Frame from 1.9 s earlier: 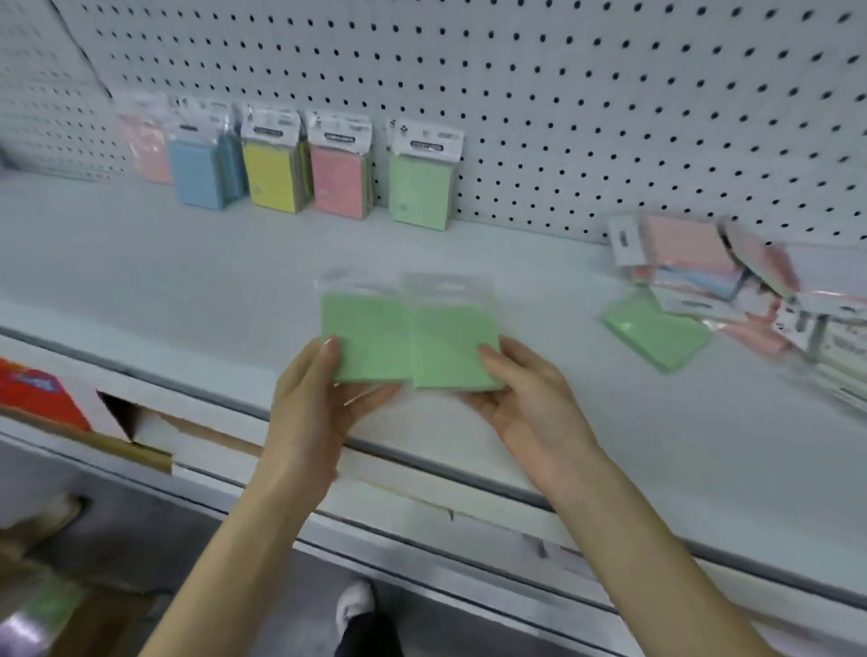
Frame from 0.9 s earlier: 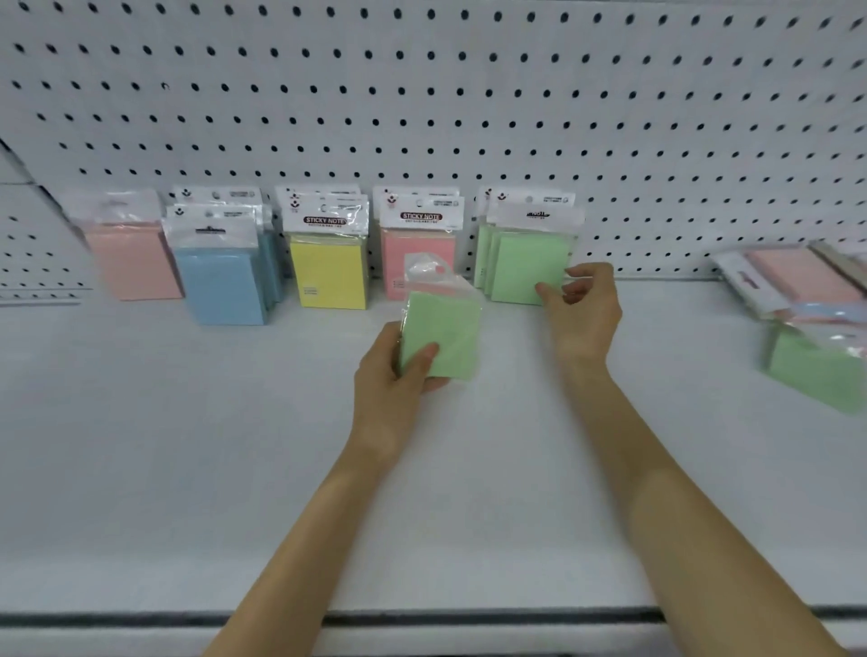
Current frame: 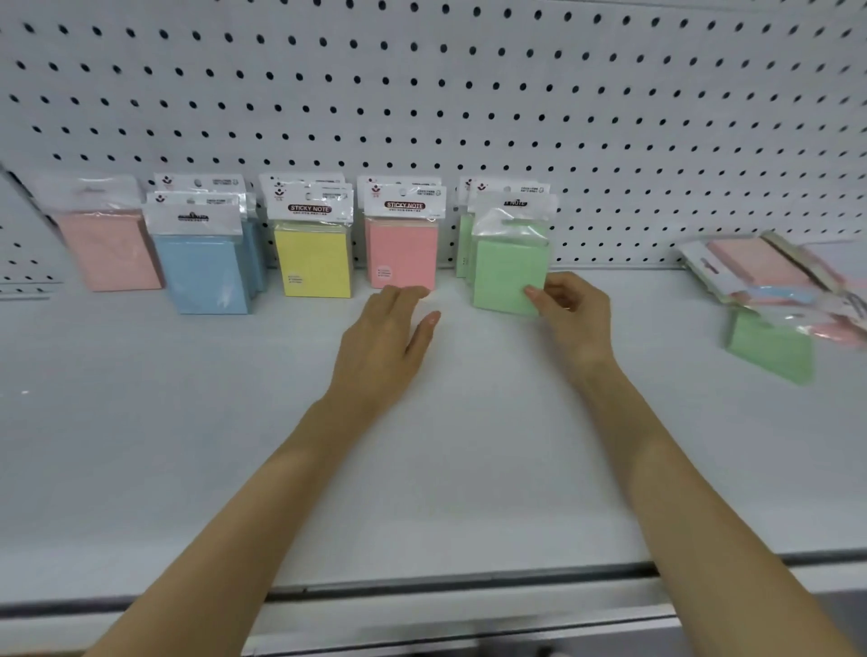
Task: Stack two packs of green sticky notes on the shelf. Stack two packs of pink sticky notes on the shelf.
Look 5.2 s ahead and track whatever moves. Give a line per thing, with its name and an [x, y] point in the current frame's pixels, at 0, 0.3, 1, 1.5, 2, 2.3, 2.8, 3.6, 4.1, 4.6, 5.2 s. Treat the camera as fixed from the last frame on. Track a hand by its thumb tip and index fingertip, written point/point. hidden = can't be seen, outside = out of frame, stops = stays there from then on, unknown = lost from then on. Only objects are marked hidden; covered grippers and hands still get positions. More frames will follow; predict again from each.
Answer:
green sticky note pack: [509, 271] [509, 261] [501, 258] stops
pale pink sticky note pack: [756, 261] [756, 261] [756, 261] [756, 261] [756, 261] [756, 261] [756, 261] [809, 393] [788, 418] [833, 428] [790, 454]
left hand: [433, 310]/[426, 292] [438, 310]/[425, 288] [473, 312]/[474, 277] [487, 314]/[488, 274] [510, 325]/[501, 287] [647, 291]/[615, 257] [849, 305]/[763, 264] outside/[823, 341] outside/[813, 379] outside [862, 475]/[863, 458]
right hand: [528, 291]/[531, 287] [520, 272]/[539, 273] [513, 267]/[544, 217] [518, 254]/[556, 210] [637, 299]/[635, 257] [822, 298]/[805, 258] outside outside outside outside outside

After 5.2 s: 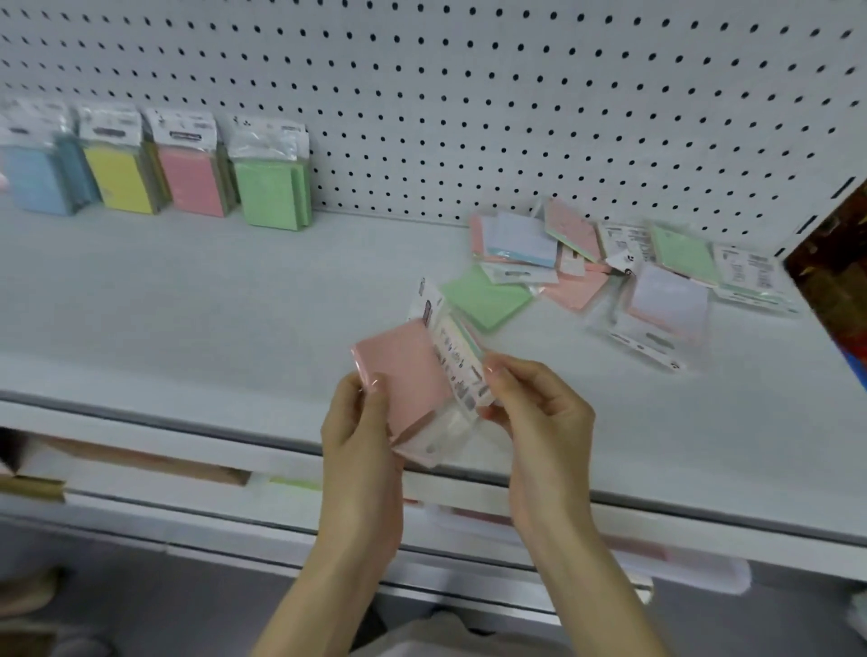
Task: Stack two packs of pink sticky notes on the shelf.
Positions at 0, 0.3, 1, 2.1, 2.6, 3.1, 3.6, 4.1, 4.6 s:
pale pink sticky note pack: [402, 377] [323, 365] [142, 279] [63, 217] [58, 215] [57, 194] [45, 221] outside outside
pink sticky note pack with printed header: [459, 360] [377, 355] [198, 296] [193, 186] [201, 182] stops
left hand: [378, 379]/[403, 371] [304, 358]/[346, 359] [133, 282]/[140, 279] [40, 205]/[39, 192] [41, 202]/[24, 182] [36, 192]/[11, 191] [27, 228]/[22, 209] outside outside
right hand: [488, 368]/[485, 364] [353, 379]/[341, 374] [211, 292]/[225, 273] [196, 182]/[192, 125] [194, 186]/[209, 133] [44, 215]/[56, 233] [68, 208]/[54, 220] outside outside

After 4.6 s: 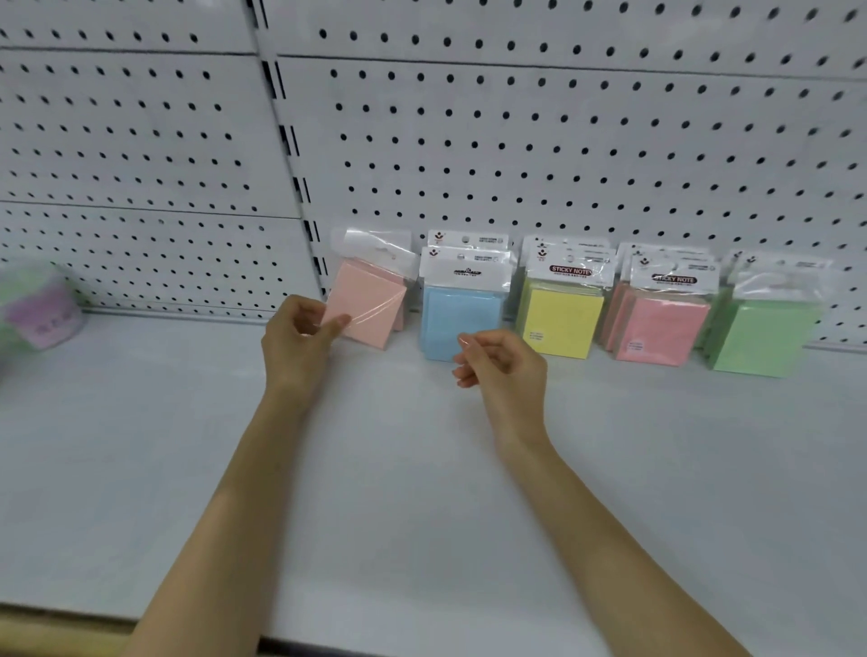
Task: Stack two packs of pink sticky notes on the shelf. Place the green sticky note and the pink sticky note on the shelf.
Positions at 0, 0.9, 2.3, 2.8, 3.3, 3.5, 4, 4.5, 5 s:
green sticky note pack: hidden hidden outside outside outside outside outside [790, 512] [597, 480]
pale pink sticky note pack with white back: hidden hidden outside outside outside outside outside outside [731, 548]
left hand: [344, 315]/[324, 312] [353, 312]/[316, 295] outside outside outside outside outside [844, 495]/[838, 479] [685, 505]/[675, 488]
right hand: [465, 340]/[467, 346] [507, 341]/[537, 308] outside outside outside outside outside outside [791, 513]/[741, 527]

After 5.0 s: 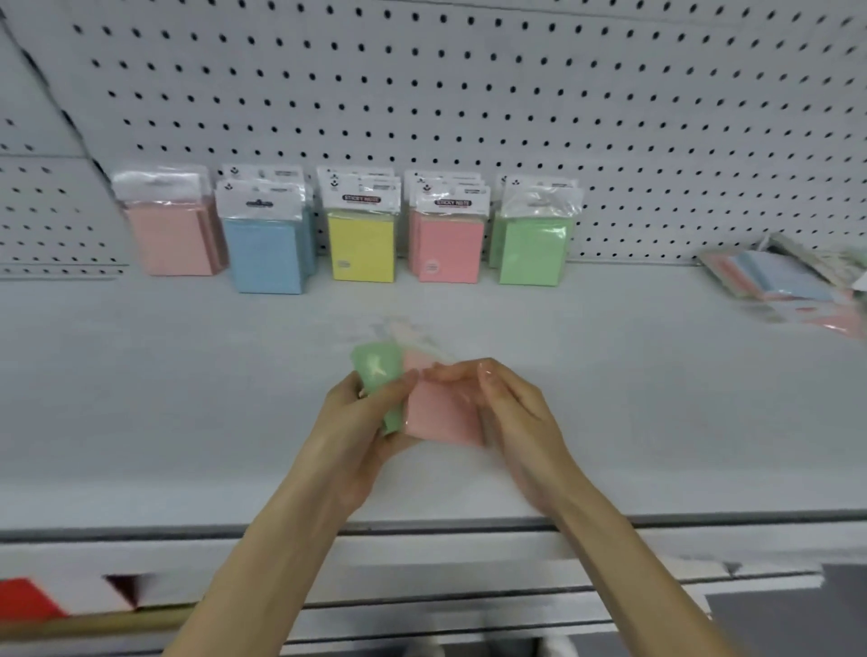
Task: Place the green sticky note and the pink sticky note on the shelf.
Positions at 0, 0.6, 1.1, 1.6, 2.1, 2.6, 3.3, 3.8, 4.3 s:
green sticky note pack: [379, 377] [191, 352] [13, 346] [16, 351] outside outside outside [107, 340] [420, 315]
pale pink sticky note pack with white back: [442, 401] [274, 373] [165, 278] [166, 243] [172, 242] [166, 243] [173, 243] stops
left hand: [413, 375]/[419, 368] [231, 367]/[227, 336] [25, 351]/[24, 340] [19, 355]/[14, 343] [10, 359]/outside [10, 358]/[5, 343] [3, 361]/outside [86, 332]/[106, 317] [412, 302]/[412, 315]
right hand: [476, 365]/[438, 380] [281, 372]/[301, 346] [178, 282]/[192, 267] [183, 243]/[205, 229] [189, 247]/[220, 211] [176, 275]/[176, 258] [179, 289]/[183, 260] [162, 320]/[147, 311] [441, 329]/[450, 317]

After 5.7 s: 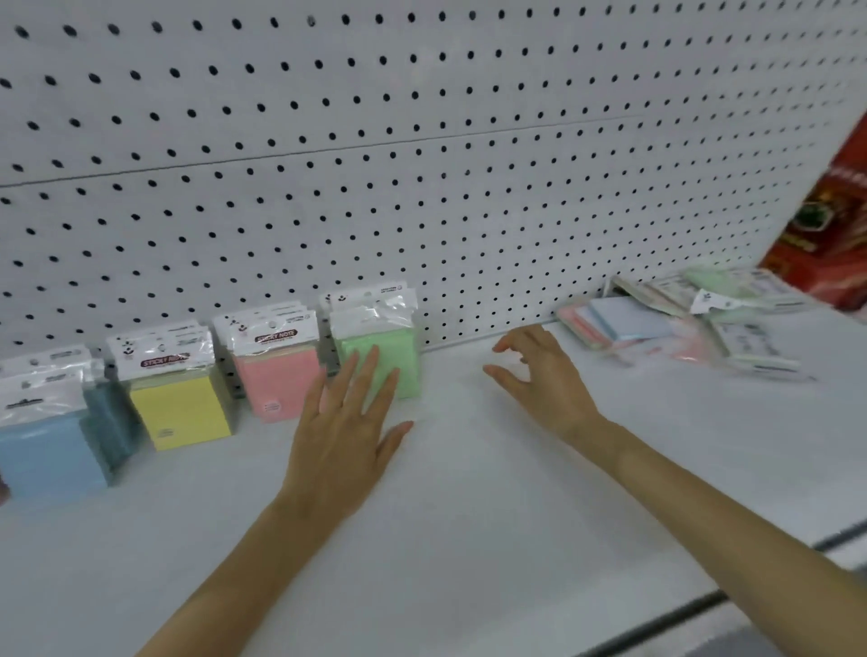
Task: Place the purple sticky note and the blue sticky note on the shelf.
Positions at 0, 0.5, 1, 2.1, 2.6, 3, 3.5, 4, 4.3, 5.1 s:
blue sticky note pack with white back: [630, 318] [630, 318] [666, 376] [685, 446] [743, 439] [762, 447] [642, 479] [319, 570] [131, 656] outside
blue sticky note pack with printed header: [748, 340] [748, 340] [755, 354] [844, 435] [862, 458] outside [719, 443] [413, 533] [287, 560] [79, 518]
left hand: [402, 418]/[385, 379] [679, 343]/[629, 325] [734, 403]/[676, 382] [749, 454]/[674, 417] [792, 419]/[768, 431] [795, 442]/[781, 416] [707, 462]/[683, 433] [376, 590]/[357, 541] outside/[141, 642] outside
right hand: [490, 368]/[498, 353] [760, 358]/[740, 329] [783, 367]/[750, 335] [847, 436]/[838, 400] [863, 450]/[849, 409] outside [739, 472]/[731, 461] [433, 545]/[429, 522] [312, 564]/[306, 491] [100, 525]/[114, 465]

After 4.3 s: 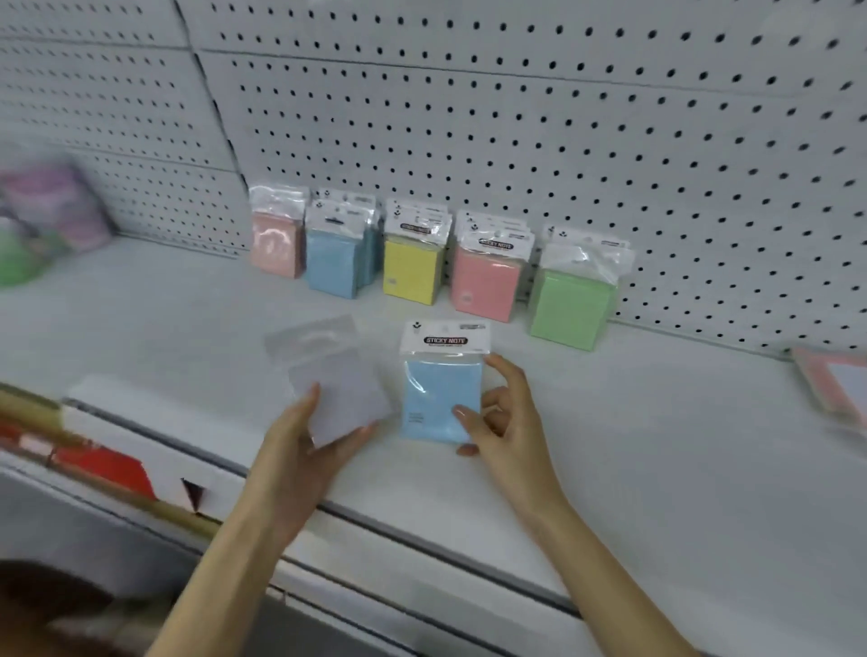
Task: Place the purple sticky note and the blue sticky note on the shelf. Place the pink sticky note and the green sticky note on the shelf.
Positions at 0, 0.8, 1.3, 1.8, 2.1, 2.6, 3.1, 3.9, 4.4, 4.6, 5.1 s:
blue sticky note pack with white back: [339, 392] [195, 282] [206, 268] [226, 286] [244, 285] [283, 278] [334, 277] [337, 277] [326, 272] [326, 272] hidden
blue sticky note pack with printed header: [443, 397] [333, 305] [333, 271] [333, 271] [331, 267] [321, 264] hidden hidden hidden hidden hidden
left hand: [324, 389]/[353, 381] [145, 258]/[235, 282] [167, 250]/[228, 268] [208, 280]/[231, 268] [222, 285]/[224, 278] [254, 273]/[260, 270] [306, 272]/[302, 266] [307, 273]/[296, 258] [410, 281]/[427, 248] [554, 337]/[560, 300] outside
right hand: [456, 411]/[479, 357] [343, 314]/[364, 282] [345, 280]/[350, 270] [338, 282]/[354, 278] [337, 277]/[355, 270] [330, 275]/[334, 268] [326, 288]/[335, 285] [338, 285]/[358, 280] [502, 372]/[537, 336] [702, 445]/[731, 366] outside

